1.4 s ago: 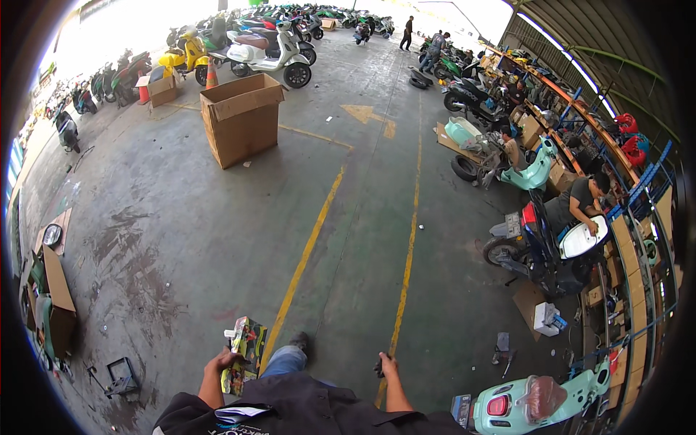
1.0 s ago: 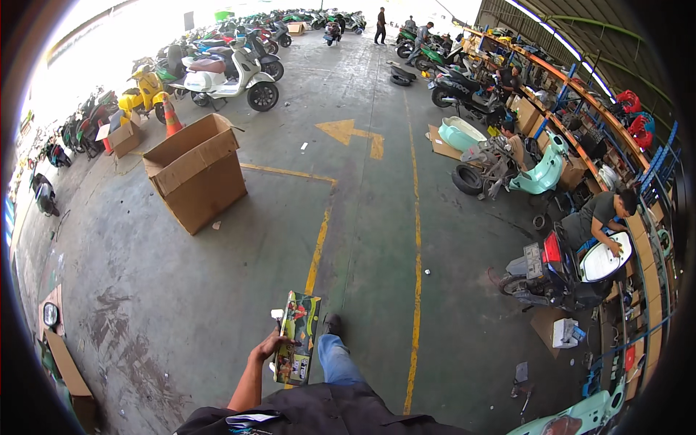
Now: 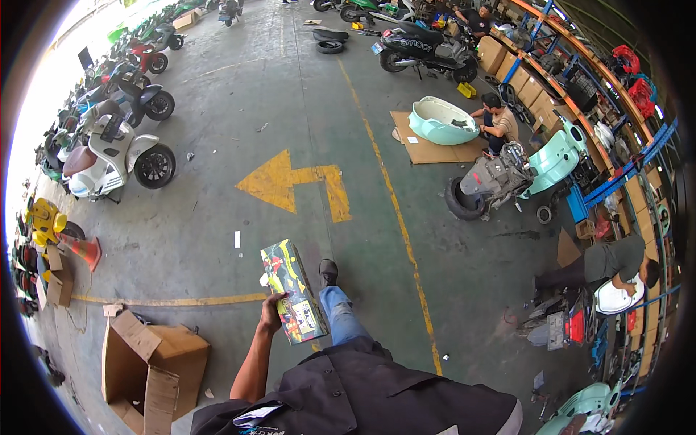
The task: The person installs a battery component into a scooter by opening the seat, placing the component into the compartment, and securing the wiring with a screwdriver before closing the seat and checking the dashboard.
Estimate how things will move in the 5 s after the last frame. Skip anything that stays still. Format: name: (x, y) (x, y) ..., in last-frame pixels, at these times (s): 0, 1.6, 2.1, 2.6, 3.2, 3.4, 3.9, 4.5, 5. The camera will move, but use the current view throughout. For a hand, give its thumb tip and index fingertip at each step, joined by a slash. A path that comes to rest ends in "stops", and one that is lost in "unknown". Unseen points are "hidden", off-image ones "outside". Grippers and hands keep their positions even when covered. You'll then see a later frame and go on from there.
colorful printed cardboard box: (293, 291) (266, 36) (269, 15) (269, 9) outside outside outside stops
black cable with white connectors: hidden (294, 42) (294, 31) (295, 24) (290, 5) (289, 0) outside outside outside
left hand: (282, 297)/(291, 296) (257, 36)/(263, 39) (265, 15)/(270, 16) (266, 8)/(270, 9) outside outside outside outside outside
right hand: (404, 382)/(411, 383) (289, 40)/(291, 43) (309, 46)/(312, 49) (298, 21)/(300, 23) (293, 16)/(295, 17) (288, 15)/(291, 16) outside (281, 1)/(282, 2) outside

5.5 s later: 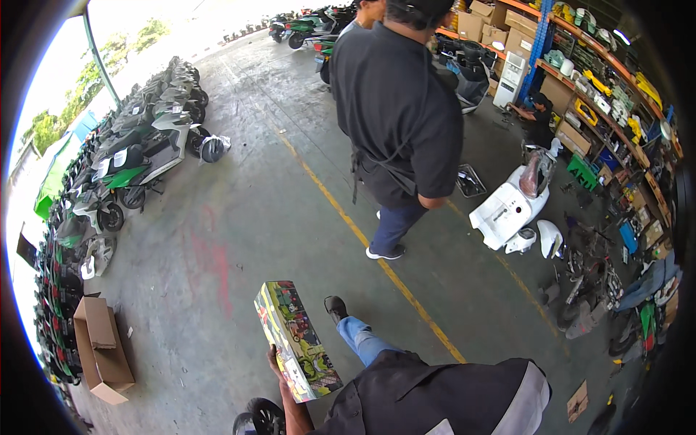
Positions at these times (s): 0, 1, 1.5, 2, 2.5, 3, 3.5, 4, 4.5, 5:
colorful printed cardboard box: (296, 340) (250, 123) (279, 83) (285, 60) (285, 56) (299, 43) (320, 35) (344, 28) (367, 24) (380, 24)
black cable with white connectors: hidden hidden (315, 101) (326, 93) (319, 68) (314, 51) (337, 46) (357, 42) (380, 40) (401, 38)
left hand: (270, 345)/(283, 338) (239, 123)/(246, 123) (272, 83)/(278, 84) (278, 60)/(282, 61) (277, 55)/(280, 56) (294, 42)/(296, 43) (315, 34)/(318, 35) (341, 27)/(344, 29) (365, 23)/(367, 25) (378, 23)/(381, 24)
right hand: (445, 383)/(450, 385) (336, 186)/(340, 193) (313, 98)/(316, 101) (323, 92)/(323, 94) (311, 72)/(313, 75) (311, 50)/(315, 53) (328, 54)/(328, 57) (356, 40)/(358, 44) (366, 42)/(366, 46) (401, 38)/(401, 39)

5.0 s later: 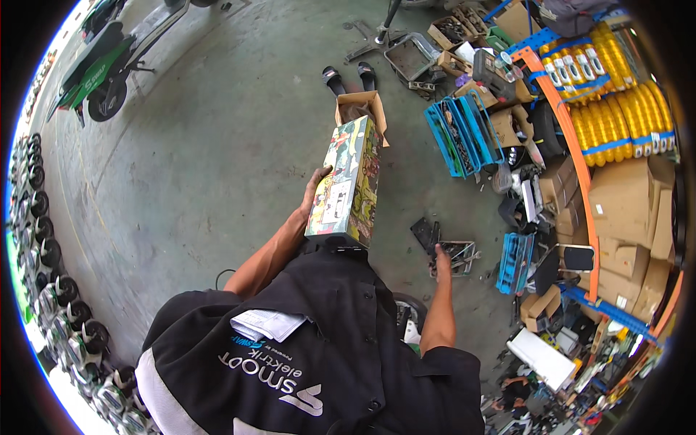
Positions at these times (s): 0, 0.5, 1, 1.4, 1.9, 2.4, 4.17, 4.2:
colorful printed cardboard box: (346, 183) (368, 131) (413, 186) (453, 183) (450, 180) (446, 178) (331, 372) (334, 371)
black cable with white connectors: (435, 241) hidden hidden hidden hidden hidden (217, 359) (216, 360)
left hand: (328, 168)/(352, 178) (351, 133)/(368, 129) (412, 204)/(405, 192) (451, 194)/(447, 184) (449, 192)/(446, 184) (441, 192)/(443, 178) (335, 374)/(331, 371) (337, 373)/(335, 371)
right hand: (435, 244)/(431, 252) (459, 163)/(461, 167) (488, 105)/(495, 96) (474, 107)/(478, 100) (478, 101)/(481, 97) (444, 145)/(442, 148) (221, 356)/(216, 354) (220, 357)/(214, 355)

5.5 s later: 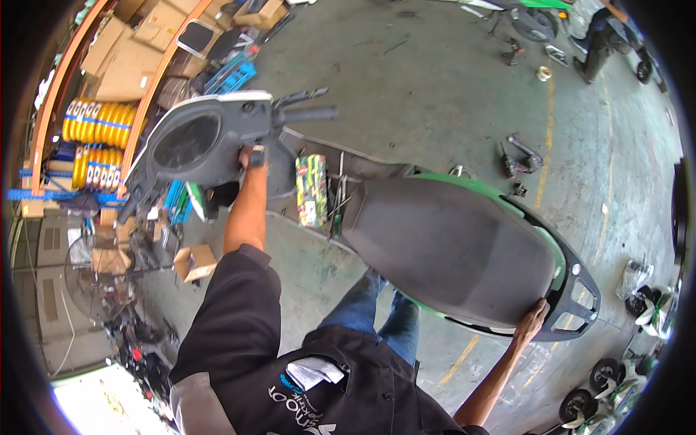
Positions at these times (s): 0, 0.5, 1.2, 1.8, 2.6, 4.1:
black cable with white connectors: hidden hidden (403, 325) (451, 291) (417, 242) (384, 228)
dark gray scooter seat with white underside: (448, 250) (444, 246) (305, 210) (247, 192) stops
black battery bucket with blue handle: hidden hidden (455, 256) (455, 256) (456, 253) (474, 257)
left hand: (256, 148)/(252, 148) (249, 141)/(247, 145) (367, 277)/(367, 270) (381, 256)/(391, 263) (422, 241)/(422, 237) (394, 212)/(397, 221)
right hand: (544, 301)/(543, 300) (553, 296)/(546, 295) (408, 339)/(400, 325) (443, 298)/(442, 290) (497, 318)/(511, 310) (541, 275)/(540, 286)

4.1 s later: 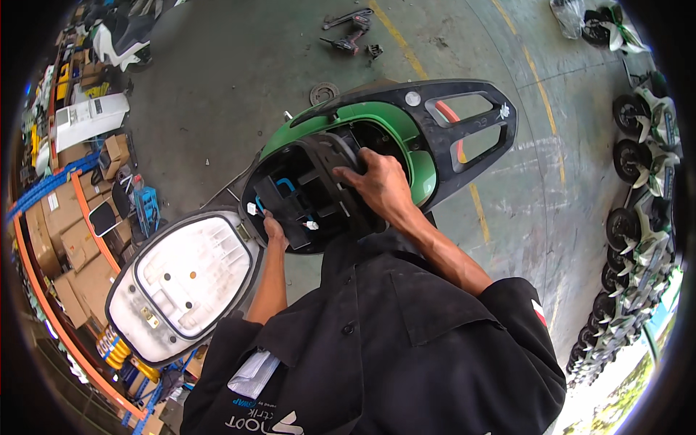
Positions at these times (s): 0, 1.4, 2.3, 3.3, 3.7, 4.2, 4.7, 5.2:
black cable with white connectors: (272, 220) hidden (281, 338) (442, 107) (435, 114) (445, 122) (403, 136) (400, 131)
black battery bucket with blue handle: (310, 194) (279, 225) (287, 238) stops
left hand: (264, 207)/(279, 203) (245, 241)/(257, 231) (240, 349)/(260, 331) (391, 160)/(379, 163) (389, 157)/(387, 164) (391, 160)/(379, 163) (395, 155)/(380, 159) (405, 150)/(380, 157)
right hand: (340, 171)/(366, 170) (273, 291)/(283, 271) (429, 234)/(424, 217) (447, 128)/(437, 106) (447, 119)/(434, 113) (443, 131)/(436, 126) (402, 145)/(394, 136) (380, 146)/(371, 141)

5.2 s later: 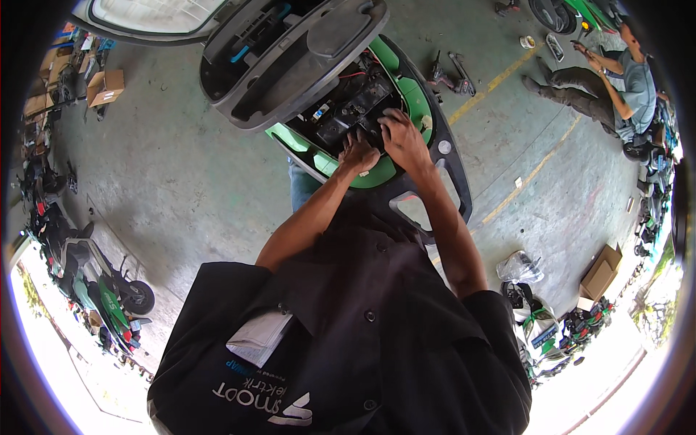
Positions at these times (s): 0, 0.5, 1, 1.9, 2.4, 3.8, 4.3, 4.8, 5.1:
left hand: (375, 150)/(356, 127) (365, 156)/(350, 140) (334, 125)/(326, 112) (356, 87)/(359, 106) (354, 80)/(358, 91) (354, 85)/(358, 95) (339, 114)/(344, 106) (200, 161)/(204, 157) (163, 234)/(168, 232)
right hand: (384, 127)/(385, 117) (376, 123)/(369, 119) (380, 123)/(377, 117) (327, 115)/(344, 123) (333, 110)/(347, 130) (333, 115)/(354, 133) (335, 125)/(350, 121) (254, 147)/(263, 132) (231, 77)/(240, 75)

